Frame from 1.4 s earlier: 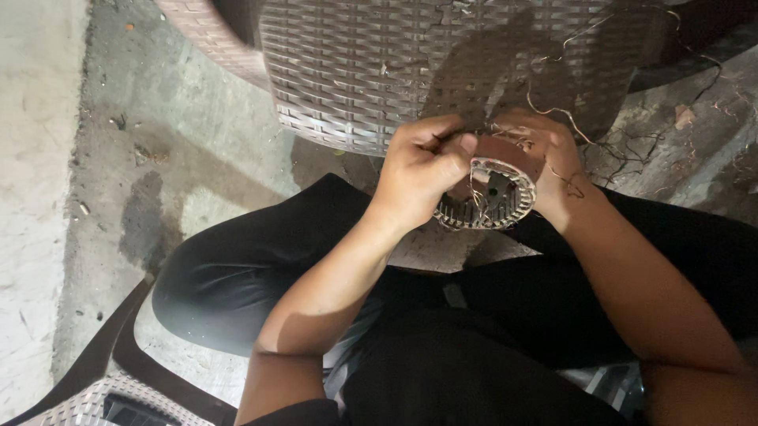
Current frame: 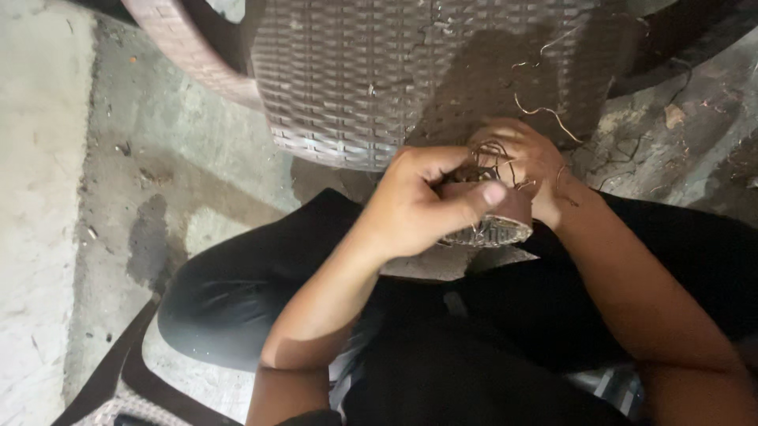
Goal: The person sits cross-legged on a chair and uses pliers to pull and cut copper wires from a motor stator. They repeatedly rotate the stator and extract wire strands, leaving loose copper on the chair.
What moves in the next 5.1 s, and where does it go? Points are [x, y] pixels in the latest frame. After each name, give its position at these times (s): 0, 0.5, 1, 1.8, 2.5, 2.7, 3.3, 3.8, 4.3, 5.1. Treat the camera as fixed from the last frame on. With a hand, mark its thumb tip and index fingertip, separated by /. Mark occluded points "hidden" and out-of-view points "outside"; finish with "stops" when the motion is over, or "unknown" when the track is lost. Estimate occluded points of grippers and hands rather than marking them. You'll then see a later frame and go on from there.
round motor stator with copper wires: [488, 209] [471, 219] [465, 215] [463, 213] [465, 208] [466, 203] [464, 202] [467, 199] [451, 190] [430, 150]
yellow and black needle-nose pliers: hidden hidden hidden hidden hidden hidden hidden hidden [497, 168] [466, 205]
left hand: [488, 196]/[462, 204] [474, 176]/[465, 201] [467, 167]/[456, 198] [468, 171]/[450, 201] [440, 151]/[423, 191] [438, 158]/[419, 186] [444, 187]/[409, 188] [444, 196]/[408, 193] [416, 136]/[398, 179] [366, 105]/[404, 129]
right hand: [464, 189]/[456, 167] [469, 185]/[454, 167] [473, 184]/[458, 166] [480, 189]/[464, 170] [471, 186]/[489, 172] [466, 185]/[490, 169] [468, 179]/[479, 157] [477, 175]/[489, 151] [498, 161]/[479, 132] [442, 222]/[435, 186]

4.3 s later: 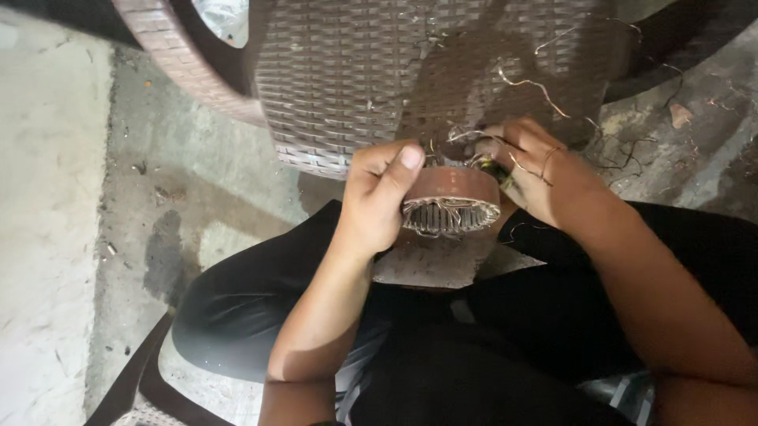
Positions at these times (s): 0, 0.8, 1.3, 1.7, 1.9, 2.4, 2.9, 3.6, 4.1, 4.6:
round motor stator with copper wires: [451, 199] [431, 160] [454, 186] [460, 187] [460, 185] [529, 128] [461, 176] [452, 155] [445, 148] [448, 143]
yellow and black needle-nose pliers: [500, 175] [471, 213] [475, 195] [480, 192] [483, 185] [489, 199] [493, 208] [461, 208] [457, 196] [460, 187]
left hand: [414, 148]/[400, 190] [366, 119]/[405, 141] [384, 138]/[429, 162] [387, 149]/[435, 165] [384, 164]/[438, 165] [474, 187]/[503, 175] [475, 206]/[444, 198] [448, 129]/[434, 160] [431, 113]/[431, 147] [453, 115]/[430, 151]
right hand: [500, 168]/[480, 140] [447, 230]/[439, 194] [444, 214]/[457, 169] [453, 206]/[455, 177] [459, 196]/[470, 163] [483, 178]/[495, 171] [482, 233]/[478, 222] [458, 216]/[432, 214] [454, 201]/[427, 205] [442, 202]/[454, 211]

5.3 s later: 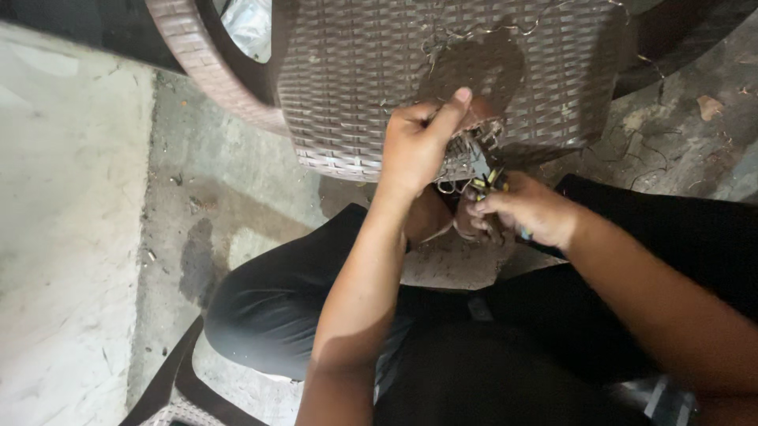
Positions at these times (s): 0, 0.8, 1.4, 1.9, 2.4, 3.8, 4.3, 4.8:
round motor stator with copper wires: [464, 147] [442, 132] [447, 137] [449, 138] [447, 132] [443, 144] stops
yellow and black needle-nose pliers: [487, 180] [500, 137] [493, 135] [493, 135] [504, 134] [495, 144] [500, 143] [504, 144]
left hand: [463, 96]/[464, 121] [422, 96]/[422, 119] [413, 113]/[428, 121] [419, 104]/[431, 125] [416, 101]/[432, 115] [430, 106]/[427, 103] [431, 107]/[433, 93] [434, 108]/[437, 93]
right hand: [474, 205]/[467, 202] [544, 157]/[543, 136] [536, 146]/[533, 134] [534, 147]/[509, 91] [531, 146]/[527, 102] [519, 157]/[530, 133] stops

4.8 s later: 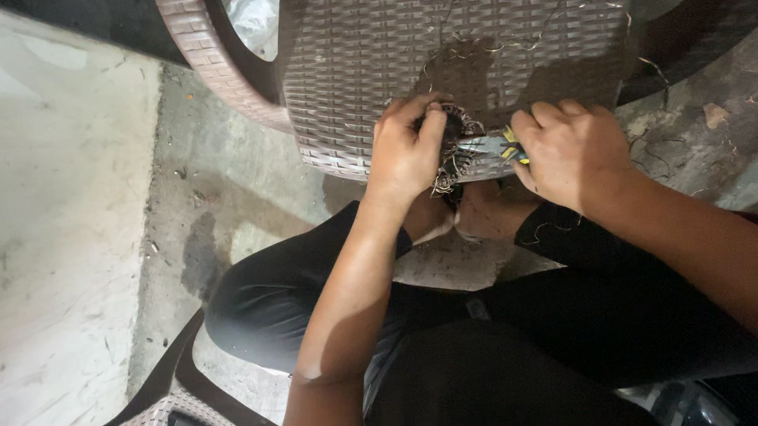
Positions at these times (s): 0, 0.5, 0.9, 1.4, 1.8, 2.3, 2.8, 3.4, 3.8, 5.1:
round motor stator with copper wires: [450, 147] [450, 146] [448, 146] [446, 148] [445, 146] [445, 148] [449, 146] [449, 145] [452, 135] [455, 175]
yellow and black needle-nose pliers: [507, 144] [509, 145] [511, 145] [515, 148] [519, 144] [524, 144] [531, 151] [523, 128] [518, 121] [538, 179]
left hand: [438, 107]/[441, 92] [436, 110]/[439, 96] [435, 111]/[443, 97] [430, 116]/[443, 100] [425, 113]/[441, 99] [426, 118]/[442, 102] [428, 114]/[440, 102] [449, 96]/[450, 91] [445, 84]/[442, 75] [425, 123]/[459, 135]
right hand: [519, 162]/[535, 133] [517, 161]/[530, 129] [512, 160]/[527, 127] [512, 162]/[526, 128] [514, 159]/[528, 124] [516, 160]/[526, 128] [538, 172]/[553, 134] [544, 127]/[547, 102] [553, 117]/[562, 113] [538, 198]/[535, 154]

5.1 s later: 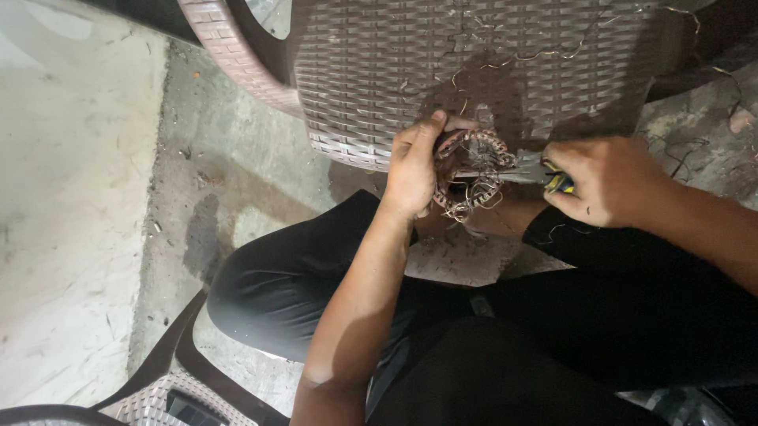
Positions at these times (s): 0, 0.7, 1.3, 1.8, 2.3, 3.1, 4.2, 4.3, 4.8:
round motor stator with copper wires: [467, 168] [460, 186] [453, 204] [450, 196] [470, 199] [461, 192] [470, 203] [471, 200] [478, 176]
yellow and black needle-nose pliers: [551, 176] [545, 198] [532, 218] [537, 205] [536, 196] [555, 209] [524, 233] [522, 236] [518, 210]
left hand: [439, 113]/[473, 127] [430, 128]/[462, 144] [419, 138]/[447, 155] [411, 131]/[450, 156] [436, 162]/[464, 167] [426, 186]/[451, 166] [435, 238]/[461, 196] [444, 236]/[466, 198] [444, 162]/[456, 149]
right hand: [549, 196]/[549, 150] [534, 216]/[530, 168] [519, 233]/[512, 193] [527, 221]/[531, 187] [533, 209]/[550, 179] [554, 242]/[556, 218] [518, 256]/[502, 250] [518, 254]/[506, 238] [492, 240]/[501, 227]

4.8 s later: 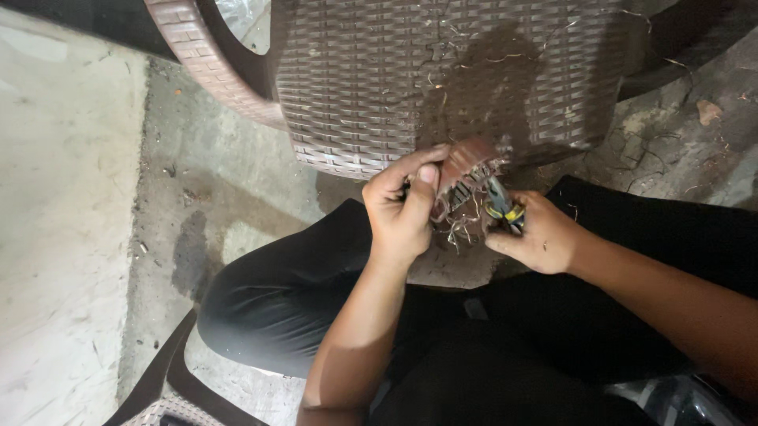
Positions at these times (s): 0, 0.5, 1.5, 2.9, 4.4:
round motor stator with copper wires: [464, 180] [455, 172] [455, 170] [458, 170] [454, 163]
yellow and black needle-nose pliers: [505, 211] [499, 199] [496, 197] [498, 198] [509, 198]
left hand: [430, 168]/[441, 154] [423, 139]/[435, 133] [425, 127]/[457, 130] [421, 129]/[448, 131] [454, 151]/[428, 125]
right hand: [481, 242]/[490, 229] [465, 227]/[463, 209] [453, 224]/[455, 205] [467, 203]/[453, 189] [478, 222]/[491, 228]

